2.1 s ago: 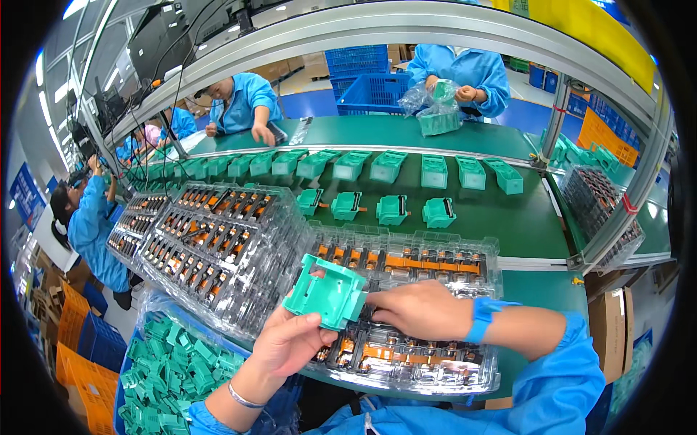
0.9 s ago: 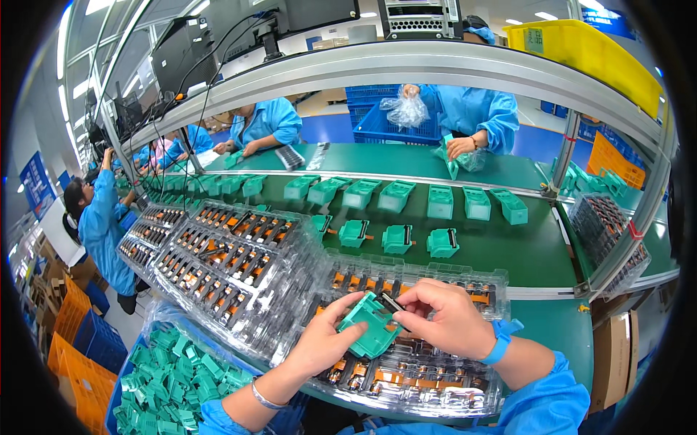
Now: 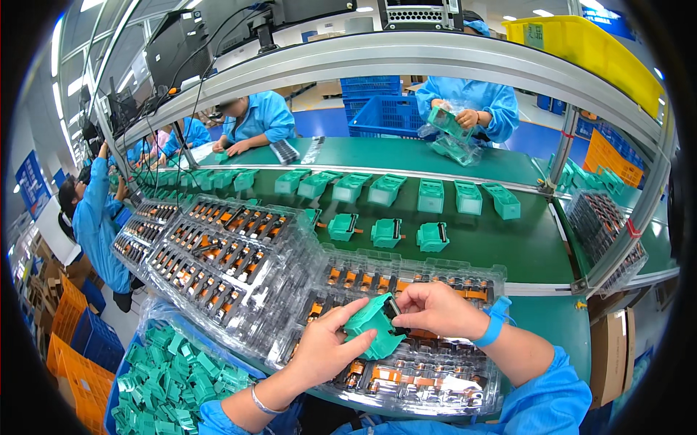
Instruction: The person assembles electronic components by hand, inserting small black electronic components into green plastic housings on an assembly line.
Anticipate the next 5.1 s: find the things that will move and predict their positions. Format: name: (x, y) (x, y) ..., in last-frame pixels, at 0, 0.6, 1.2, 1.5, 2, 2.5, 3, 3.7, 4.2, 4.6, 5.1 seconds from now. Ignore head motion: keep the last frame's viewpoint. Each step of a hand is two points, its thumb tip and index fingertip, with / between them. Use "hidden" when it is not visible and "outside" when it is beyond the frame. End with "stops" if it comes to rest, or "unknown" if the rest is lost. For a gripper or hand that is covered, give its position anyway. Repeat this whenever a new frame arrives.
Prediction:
green plastic housing: (374, 327) (460, 265) (464, 237) (439, 236) stops
black component with orange ribbon: (392, 310) (474, 252) (475, 234) (451, 233) stops
green plastic housing: hidden hidden hidden hidden hidden hidden (113, 362) (356, 319) (352, 298) (360, 307) (363, 315)
black component with orange ribbon: hidden hidden hidden hidden hidden (394, 318) (383, 284) (381, 305) (403, 281) (390, 292) (386, 305)
left hand: (373, 334)/(365, 301) (305, 359)/(303, 332) (138, 406)/(133, 396) (136, 427)/(126, 418) (124, 409)/(117, 403) (133, 390)/(133, 370) (111, 376)/(106, 361) (355, 346)/(340, 313) (347, 324)/(337, 311) (358, 334)/(344, 318) (362, 342)/(348, 325)
right hand: (395, 321)/(399, 313) (464, 283)/(459, 273) (472, 235)/(478, 235) (474, 215)/(479, 217) (363, 329)/(366, 322) (385, 308)/(395, 302) (388, 293)/(387, 282) (383, 313)/(380, 312) (404, 287)/(407, 279) (391, 304)/(397, 292) (385, 315)/(391, 303)

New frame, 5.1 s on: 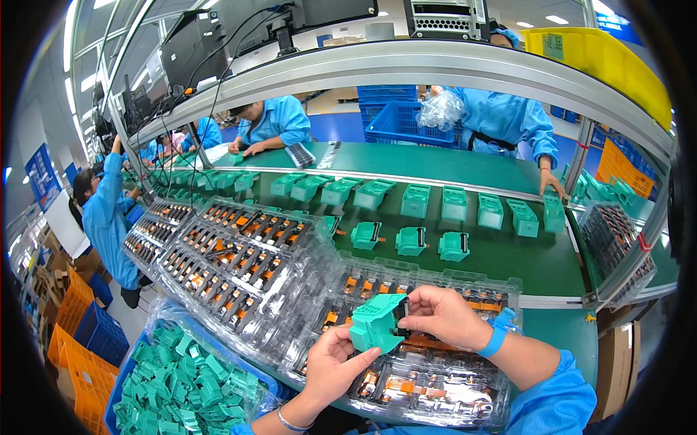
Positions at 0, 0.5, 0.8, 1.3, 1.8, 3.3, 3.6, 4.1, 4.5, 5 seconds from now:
green plastic housing: (377, 324) (385, 328) (443, 291) (485, 248) (446, 250) stops
black component with orange ribbon: (401, 315) (420, 317) (452, 280) (495, 245) hidden hidden hidden hidden (460, 244) (460, 244)
green plastic housing: hidden hidden hidden hidden hidden (174, 358) (285, 354) (380, 321) (356, 302) (376, 318)
black component with orange ribbon: hidden hidden hidden hidden hidden (395, 319) (378, 358) (408, 303) (414, 298) (403, 301)
left hand: (376, 351)/(362, 334) (378, 353)/(356, 324) (365, 350)/(350, 328) (230, 404)/(221, 396) (198, 427)/(184, 419) (160, 388)/(148, 367) (317, 355)/(269, 319) (384, 327)/(378, 311) (352, 328)/(340, 315) (369, 343)/(357, 326)
right hand: (400, 325)/(406, 314) (412, 324)/(419, 312) (465, 301)/(465, 292) (491, 247)/(499, 248) (478, 230)/(474, 231) (387, 299)/(386, 305) (376, 360)/(371, 359) (412, 305)/(419, 305) (413, 305)/(414, 291) (403, 309)/(407, 297)

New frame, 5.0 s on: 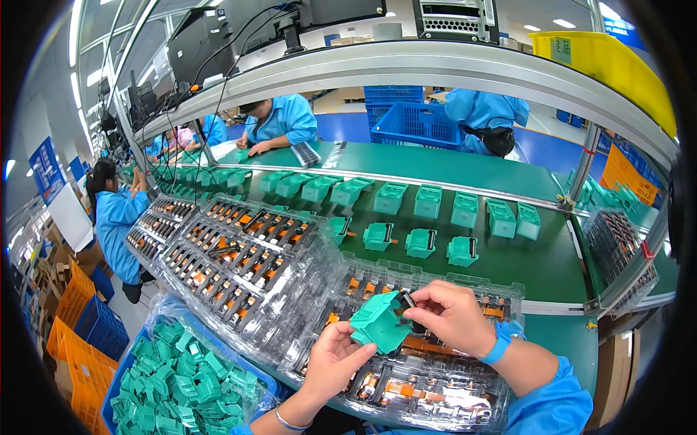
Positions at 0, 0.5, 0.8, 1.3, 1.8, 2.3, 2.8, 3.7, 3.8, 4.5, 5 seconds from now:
green plastic housing: (380, 322) (382, 330) (384, 333) (404, 319) (487, 253) (489, 257) (455, 264) stops
black component with orange ribbon: (408, 306) (403, 319) (403, 323) (432, 312) (507, 251) (502, 251) hidden hidden hidden (465, 258) (465, 258)
green plastic housing: hidden hidden hidden hidden hidden hidden hidden (179, 384) (227, 378) (304, 303) (305, 310)
left hand: (372, 347)/(361, 330) (371, 354)/(358, 336) (373, 359)/(362, 338) (372, 351)/(352, 323) (311, 388)/(300, 375) (163, 423)/(157, 416) (160, 386)/(141, 368) (173, 397)/(178, 381) (215, 395)/(225, 371) (307, 329)/(301, 321) (303, 337)/(294, 324)
right hand: (409, 314)/(413, 302) (404, 328)/(405, 315) (401, 332)/(409, 318) (431, 328)/(430, 315) (498, 255)/(504, 244) (498, 250)/(502, 250) (527, 216)/(523, 215) (419, 337)/(414, 332) (428, 339)/(423, 332) (385, 346)/(378, 333) (327, 341)/(339, 327)

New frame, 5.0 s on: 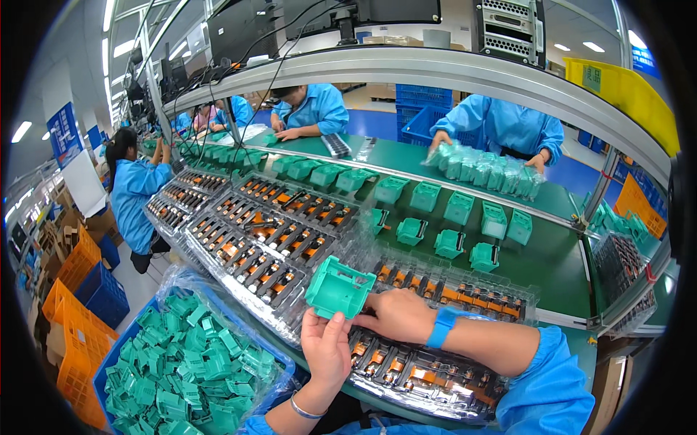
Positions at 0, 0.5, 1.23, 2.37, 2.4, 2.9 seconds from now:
green plastic housing: (340, 289) (335, 292) (391, 307) (400, 321) (401, 320) (486, 265)
black component with orange ribbon: hidden (370, 304) (429, 295) (421, 315) (423, 314) (501, 258)
left hand: (335, 315)/(327, 302) (334, 314)/(325, 304) (382, 330)/(372, 314) (392, 348)/(382, 328) (392, 348)/(382, 327) (320, 378)/(309, 366)
right hand: (356, 322)/(366, 309) (366, 316)/(384, 314) (433, 309)/(437, 296) (423, 324)/(425, 314) (424, 323)/(426, 313) (508, 279)/(506, 269)

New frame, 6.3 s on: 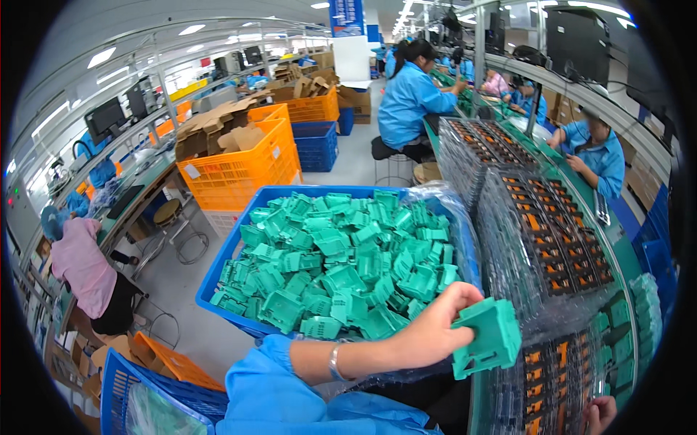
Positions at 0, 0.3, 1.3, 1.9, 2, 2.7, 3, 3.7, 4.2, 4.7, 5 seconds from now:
green plastic housing: (487, 337) (560, 351) (519, 337) (519, 348) (518, 356) (574, 359) (571, 368) (565, 378) (563, 383) (599, 405) hidden
black component with orange ribbon: hidden hidden (554, 339) (553, 343) (554, 342) (620, 384) (599, 392) (579, 392) (577, 396) hidden hidden
left hand: (471, 332)/(484, 299) (557, 340)/(576, 305) (544, 326)/(549, 303) (528, 351)/(535, 333) (527, 342)/(537, 337) (580, 352)/(580, 358) (573, 377)/(574, 360) (560, 400)/(566, 376) (558, 405)/(566, 380) (526, 378)/(538, 362) (476, 332)/(482, 324)

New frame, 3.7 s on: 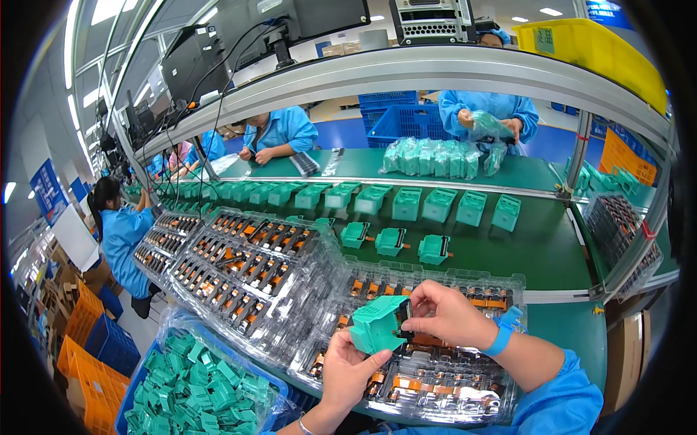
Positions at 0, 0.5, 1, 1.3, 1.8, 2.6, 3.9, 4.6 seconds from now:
green plastic housing: (378, 324) (381, 329) (441, 295) (473, 237) (469, 253) (449, 254) stops
black component with orange ribbon: (403, 318) (406, 321) (458, 282) (487, 233) (482, 249) (462, 254) stops
green plastic housing: hidden hidden hidden hidden hidden (195, 428) (354, 309) (363, 322)
black component with orange ribbon: hidden hidden hidden hidden hidden (380, 382) (426, 251) (392, 305)
left hand: (387, 352)/(364, 336) (389, 358)/(367, 339) (325, 385)/(310, 373) (247, 407)/(240, 401) outside outside/(192, 427) (342, 328)/(341, 322) (363, 346)/(348, 338)
right hand: (406, 323)/(412, 310) (403, 334)/(417, 321) (468, 303)/(461, 296) (488, 240)/(496, 232) (482, 245)/(486, 250) (385, 395)/(391, 382) (430, 259)/(424, 243) (398, 316)/(404, 305)

